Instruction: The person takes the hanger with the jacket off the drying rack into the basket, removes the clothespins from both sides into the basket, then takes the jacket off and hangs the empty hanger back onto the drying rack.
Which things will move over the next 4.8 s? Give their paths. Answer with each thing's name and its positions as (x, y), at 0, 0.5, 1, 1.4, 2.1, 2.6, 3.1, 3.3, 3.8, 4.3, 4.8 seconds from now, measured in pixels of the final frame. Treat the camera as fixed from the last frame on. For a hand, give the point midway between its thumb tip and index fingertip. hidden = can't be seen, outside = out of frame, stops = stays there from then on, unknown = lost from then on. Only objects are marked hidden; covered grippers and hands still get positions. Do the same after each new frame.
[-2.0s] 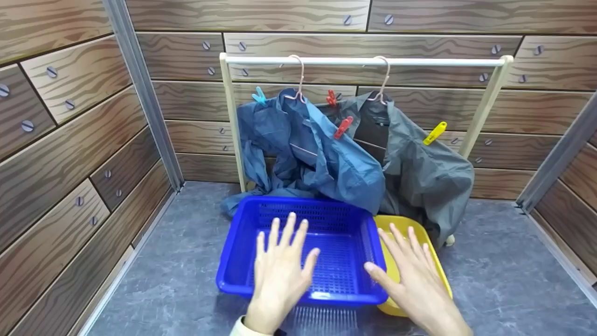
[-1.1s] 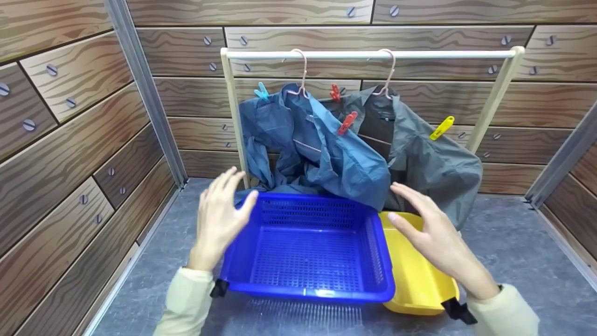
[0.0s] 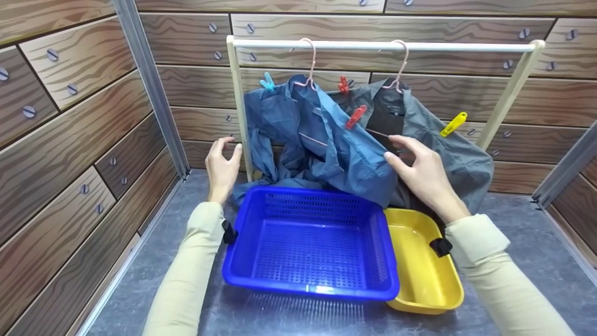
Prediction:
blue jacket: (320, 145) (320, 145) (320, 145) (320, 145) (320, 144) (322, 144) (326, 135) (330, 134) (342, 145) (346, 157) (344, 170)
pink hanger: (309, 103) (309, 103) (309, 103) (309, 103) (310, 102) (311, 102) (320, 89) (326, 86) (347, 103) (350, 129) (352, 150)
red clothespin: (355, 117) (355, 117) (355, 117) (355, 117) (355, 117) (359, 113) (372, 99) (380, 96) (409, 117) (418, 137) (420, 155)
light blue clothespin: (267, 82) (267, 82) (267, 82) (267, 82) (267, 82) (269, 83) (273, 69) (277, 64) (288, 83) (284, 115) (287, 140)
left hand: (249, 148) (248, 142) (249, 138) stops
right hand: (393, 151) (388, 153) (385, 150) (383, 148) (382, 147) (384, 143) (396, 130) (406, 130) (433, 148) (445, 165) (446, 182)

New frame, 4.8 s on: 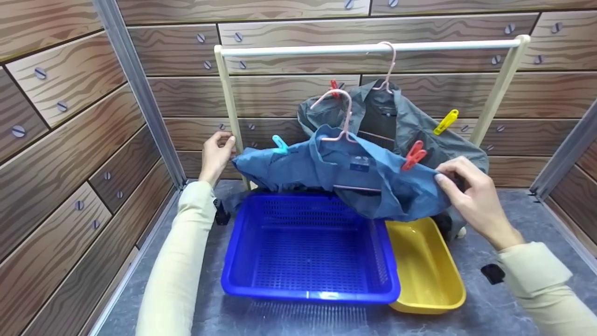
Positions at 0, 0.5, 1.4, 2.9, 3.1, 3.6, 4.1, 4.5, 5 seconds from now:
blue jacket: (338, 174) (336, 181) (327, 190) (315, 216) (316, 216) (319, 218) (317, 224) stops
pink hanger: (345, 153) (339, 164) (318, 174) (316, 206) (319, 206) (322, 208) (317, 216) stops
red clothespin: (413, 155) (408, 163) (387, 171) (384, 209) (387, 209) (388, 211) (380, 217) (381, 218) (386, 223)
light blue clothespin: (280, 146) (276, 159) (258, 169) (249, 202) (252, 201) (255, 203) (253, 214) (246, 213) (246, 213)
left hand: (245, 143) (243, 143) (251, 189) (237, 216) (238, 216) (245, 218) (245, 230) (244, 231) (238, 230)
right hand: (441, 180) (437, 186) (418, 192) (413, 227) (415, 229) (414, 229) (406, 233) (397, 223) (392, 222)

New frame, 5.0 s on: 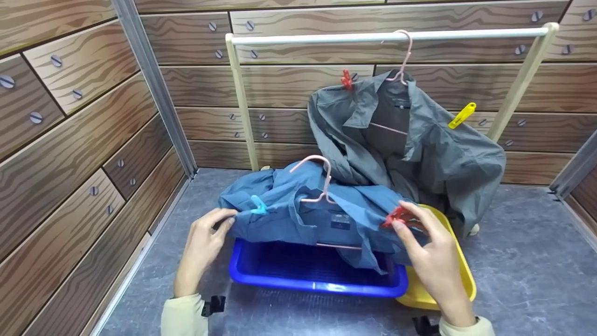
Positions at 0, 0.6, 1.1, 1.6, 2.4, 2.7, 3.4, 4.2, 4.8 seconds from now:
blue jacket: (323, 217) (319, 217) (321, 215) (321, 216) (323, 214) (323, 214) (324, 215) (322, 209) (335, 209)
red clothespin: (395, 217) (389, 221) (396, 219) (429, 216) (446, 247) (444, 247) (415, 277) stops
right hand: (401, 217) (396, 224) (409, 223) (439, 217) (446, 248) (445, 245) (436, 226) (299, 239) (259, 205)

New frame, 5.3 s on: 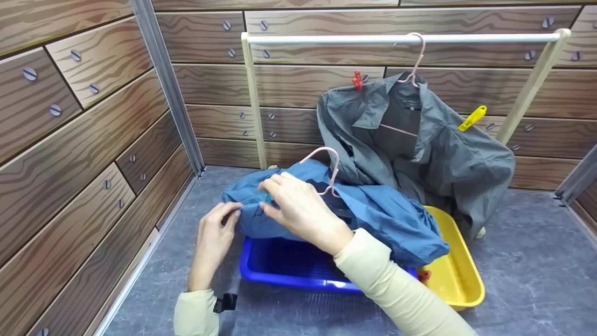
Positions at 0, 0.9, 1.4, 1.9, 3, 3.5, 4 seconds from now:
blue jacket: (343, 207) (360, 209) (329, 214) stops
pink hanger: (331, 202) (334, 181) (330, 204) stops
light blue clothespin: (267, 198) (280, 197) (346, 203) (416, 217) (464, 241) (441, 266) (441, 266)
right hand: (270, 201) (286, 201) (356, 204) (428, 217) (466, 241) (457, 228) (397, 222)

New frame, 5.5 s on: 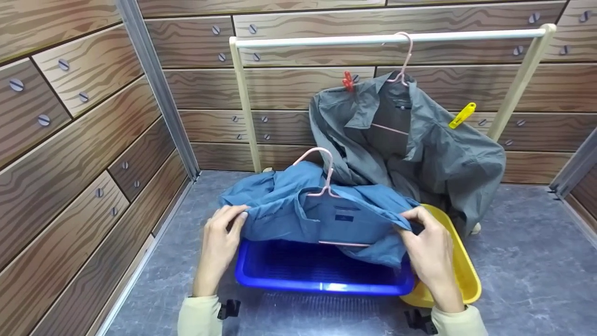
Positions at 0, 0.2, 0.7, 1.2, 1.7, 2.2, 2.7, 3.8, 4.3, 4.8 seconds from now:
pink hanger: (327, 207) (331, 209) (328, 213) (335, 212) (325, 207) (321, 206) (309, 202) (303, 200) (306, 201) (307, 204)
left hand: (259, 215) (264, 216) (280, 217) (287, 217) (279, 216) (272, 215) (262, 212) stops
right hand: (403, 222) (403, 222) (399, 223) (384, 217) (403, 215) (430, 214) (437, 213) (432, 216) (439, 208) (434, 216)

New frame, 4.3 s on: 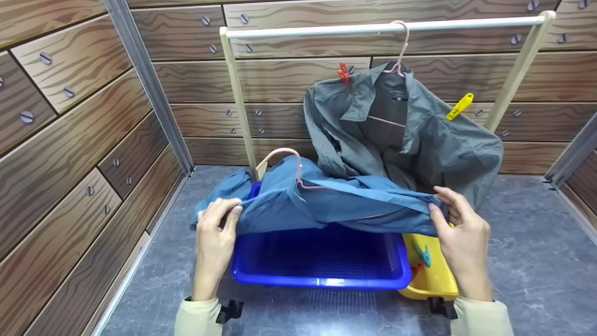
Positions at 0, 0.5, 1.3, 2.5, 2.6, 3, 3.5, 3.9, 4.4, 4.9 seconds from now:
blue jacket: (315, 202) (314, 203) (313, 208) (310, 207) (310, 205) (310, 203) (311, 202) (308, 203) (306, 206) (304, 209)
pink hanger: (301, 196) (303, 200) (293, 200) (292, 197) (292, 196) (291, 195) (289, 192) (288, 191) (285, 188) (296, 194)
left hand: (253, 209) (253, 209) (245, 207) (245, 207) (245, 207) (245, 206) (244, 206) (241, 206) (241, 204) (249, 207)
right hand: (436, 201) (431, 209) (422, 216) (431, 208) (430, 210) (419, 209) (419, 214) (409, 215) (372, 237) (356, 253)

